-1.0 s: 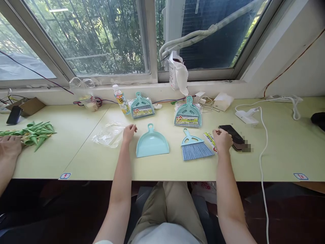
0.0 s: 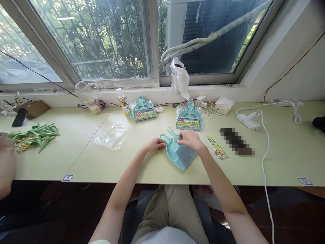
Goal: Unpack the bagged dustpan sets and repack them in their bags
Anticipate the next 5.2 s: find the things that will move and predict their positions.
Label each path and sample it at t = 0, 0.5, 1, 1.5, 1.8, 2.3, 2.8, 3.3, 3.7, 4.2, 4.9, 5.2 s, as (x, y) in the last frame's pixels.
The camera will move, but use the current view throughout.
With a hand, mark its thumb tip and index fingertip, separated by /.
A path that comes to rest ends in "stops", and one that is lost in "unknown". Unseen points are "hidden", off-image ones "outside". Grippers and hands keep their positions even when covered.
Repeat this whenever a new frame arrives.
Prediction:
mint green dustpan: (176, 153) (177, 153) (177, 149) (171, 140) (168, 134) (165, 133) (162, 130) (162, 130) (159, 133) (168, 125) (162, 133) (167, 128)
small brush with blue bristles: (182, 148) (179, 152) (178, 149) (172, 140) (170, 134) (166, 133) (163, 129) (162, 129) (160, 132) (169, 123) (162, 132) (167, 127)
yellow printed label card: (217, 147) (217, 147) (217, 147) (217, 147) (218, 146) (194, 150) (168, 133) (167, 133) (167, 136) (177, 127) (167, 132) (171, 129)
clear plastic bag: (112, 138) (112, 138) (112, 138) (112, 138) (112, 138) (112, 138) (112, 138) (112, 138) (111, 136) (141, 121) (144, 121) (145, 122)
left hand: (167, 144)/(164, 149) (162, 141)/(169, 139) (162, 137)/(165, 132) (167, 140)/(167, 134) (165, 137)/(165, 132) (162, 136)/(160, 129) (162, 137)/(157, 128) (158, 135)/(156, 129) (115, 141)/(116, 141) (145, 126)/(145, 122) (151, 128)/(151, 124) (152, 128)/(154, 125)
right hand: (179, 140)/(181, 140) (172, 143)/(175, 143) (172, 143)/(174, 142) (188, 129)/(186, 128) (213, 141)/(210, 136) (196, 144)/(196, 139) (172, 128)/(175, 123) (168, 133)/(170, 130) (166, 135)/(167, 132) (176, 128)/(177, 125) (169, 133)/(169, 129) (172, 130)/(174, 128)

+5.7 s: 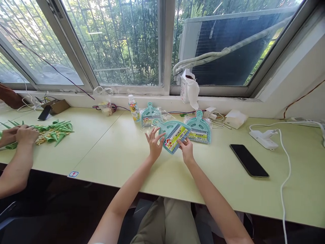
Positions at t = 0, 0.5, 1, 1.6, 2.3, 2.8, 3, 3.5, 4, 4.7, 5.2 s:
mint green dustpan: (173, 135) (172, 133) (174, 133) (175, 134) (167, 141) (167, 142) (166, 142) (165, 142) (164, 143) (165, 143) (174, 135)
small brush with blue bristles: (173, 134) (173, 132) (174, 131) (175, 132) (168, 140) (168, 140) (167, 140) (166, 141) (165, 142) (166, 141) (174, 134)
yellow printed label card: (177, 138) (176, 137) (178, 136) (178, 137) (172, 143) (172, 143) (171, 143) (170, 144) (170, 145) (171, 144) (178, 138)
clear plastic bag: (158, 125) (162, 127) (164, 127) (166, 128) (158, 139) (159, 141) (159, 141) (158, 142) (158, 144) (160, 143) (172, 132)
left hand: (163, 137)/(165, 133) (167, 137)/(167, 135) (167, 137)/(171, 139) (165, 137)/(161, 131) (164, 143)/(170, 135) (168, 145)/(172, 136) (167, 143)/(171, 134) (167, 143)/(168, 134) (167, 143)/(168, 133) (169, 145)/(172, 137) (167, 140)/(166, 141)
right hand: (178, 139)/(179, 136) (178, 139)/(180, 136) (179, 138)/(181, 135) (178, 139)/(182, 135) (172, 143)/(174, 139) (171, 144)/(173, 140) (171, 144)/(173, 139) (171, 144)/(172, 140) (171, 145)/(172, 140) (172, 145)/(172, 139) (178, 139)/(181, 135)

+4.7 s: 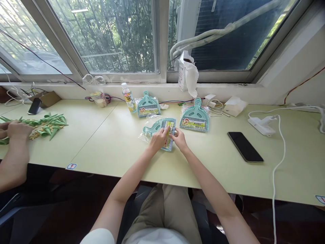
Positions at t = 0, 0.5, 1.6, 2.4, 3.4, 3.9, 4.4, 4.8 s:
mint green dustpan: (162, 133) (171, 125) (173, 120) (162, 119) (170, 121) (168, 121) (194, 128) (195, 119)
small brush with blue bristles: (163, 131) (171, 123) (173, 119) (162, 118) (170, 121) (168, 121) (194, 128) (195, 119)
yellow printed label card: (168, 134) (175, 127) (176, 126) (164, 123) (169, 128) (168, 130) (191, 139) (194, 129)
clear plastic bag: (156, 133) (168, 122) (173, 119) (162, 119) (170, 121) (168, 122) (193, 129) (195, 121)
left hand: (166, 135)/(169, 127) (164, 130)/(163, 131) (171, 130)/(170, 126) (157, 127)/(157, 125) (162, 132)/(159, 120) (159, 126)/(159, 127) (180, 134)/(178, 137) (184, 125)/(182, 122)
right hand: (168, 135)/(169, 129) (175, 129)/(178, 124) (178, 128)/(181, 124) (180, 130)/(174, 125) (181, 127)/(183, 122) (179, 128)/(180, 124) (202, 139)/(204, 136) (206, 129)/(210, 125)

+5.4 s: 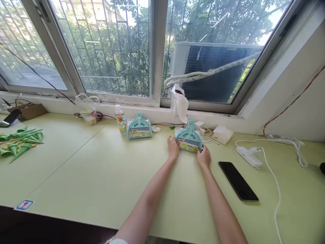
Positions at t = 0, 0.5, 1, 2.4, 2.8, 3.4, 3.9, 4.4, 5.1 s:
mint green dustpan: (189, 138) (191, 138) (190, 140) (190, 146) stops
small brush with blue bristles: (189, 138) (191, 138) (191, 141) (190, 146) stops
yellow printed label card: (188, 145) (189, 146) (189, 148) (188, 156) stops
clear plastic bag: (189, 138) (190, 139) (190, 141) (189, 146) stops
mint green dustpan: (139, 127) (139, 127) (139, 127) (143, 128) (151, 136) (146, 149) (148, 149) (152, 150) (153, 152)
small brush with blue bristles: (139, 128) (139, 128) (139, 128) (144, 128) (151, 136) (147, 149) (149, 149) (152, 150) (154, 152)
yellow printed label card: (139, 134) (139, 134) (139, 134) (147, 132) (152, 143) (147, 156) (150, 156) (155, 157) (156, 160)
clear plastic bag: (139, 129) (139, 129) (139, 129) (144, 128) (151, 136) (146, 150) (148, 150) (152, 151) (153, 153)
left hand: (177, 142)/(176, 137) (180, 143)/(177, 137) (156, 142)/(150, 137) (140, 132)/(139, 132) (140, 149)/(142, 142) (139, 156)/(140, 151) (141, 157)/(141, 151) (145, 163)/(147, 150) (143, 157)/(147, 150)
right hand: (198, 148)/(202, 145) (199, 148)/(203, 145) (196, 152)/(205, 147) (176, 163)/(170, 154) (162, 164)/(155, 157) (155, 167)/(151, 164) (157, 161)/(157, 162) (162, 159)/(164, 157) (160, 160)/(160, 160)

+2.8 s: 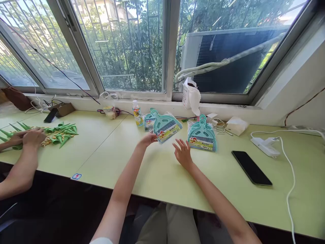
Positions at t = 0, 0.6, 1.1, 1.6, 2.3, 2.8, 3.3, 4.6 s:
mint green dustpan: (166, 126) (162, 138) (164, 138) (168, 138) (169, 140) (164, 145) (162, 155) (165, 148)
small brush with blue bristles: (166, 126) (162, 138) (164, 138) (168, 138) (169, 140) (165, 144) (162, 155) (165, 149)
yellow printed label card: (168, 132) (164, 144) (166, 143) (172, 143) (173, 145) (169, 149) (170, 156) (225, 168)
clear plastic bag: (166, 127) (162, 138) (164, 138) (168, 139) (170, 140) (166, 145) (162, 154) (127, 147)
left hand: (157, 137)/(158, 132) (156, 144)/(157, 140) (158, 144)/(158, 140) (163, 148)/(163, 138) (161, 143)/(163, 138) (149, 134)/(153, 134) (155, 141)/(154, 141) (158, 138)/(160, 140)
right hand: (177, 150)/(171, 144) (171, 152)/(167, 150) (173, 148)/(172, 149) (177, 145)/(178, 144) (175, 147)/(175, 147) (171, 148)/(172, 148) (170, 154)/(170, 152) (224, 163)/(224, 161)

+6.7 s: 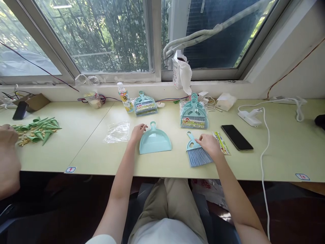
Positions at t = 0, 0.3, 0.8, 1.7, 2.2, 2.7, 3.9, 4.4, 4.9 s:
mint green dustpan: (155, 140) (155, 140) (155, 140) (169, 140) (169, 140) (171, 141) (156, 127) stops
small brush with blue bristles: (196, 151) (199, 150) (199, 150) (194, 146) (170, 140) (172, 141) (157, 127) stops
yellow printed label card: (222, 143) (222, 143) (222, 143) (222, 143) (222, 143) (222, 143) (220, 142) (219, 146) (163, 128)
left hand: (146, 125)/(148, 128) (142, 124)/(143, 129) (142, 126)/(143, 130) (158, 137)/(153, 140) (152, 133)/(155, 125) (155, 134)/(160, 132) (152, 125)/(152, 125) (155, 129)/(154, 124) (155, 130)/(153, 124)
right hand: (197, 139)/(200, 142) (214, 133)/(215, 135) (227, 135)/(226, 137) (188, 137)/(190, 137) (165, 135)/(166, 133) (164, 135)/(166, 133) (219, 133)/(216, 130) (214, 139)/(214, 138) (164, 122)/(164, 122)

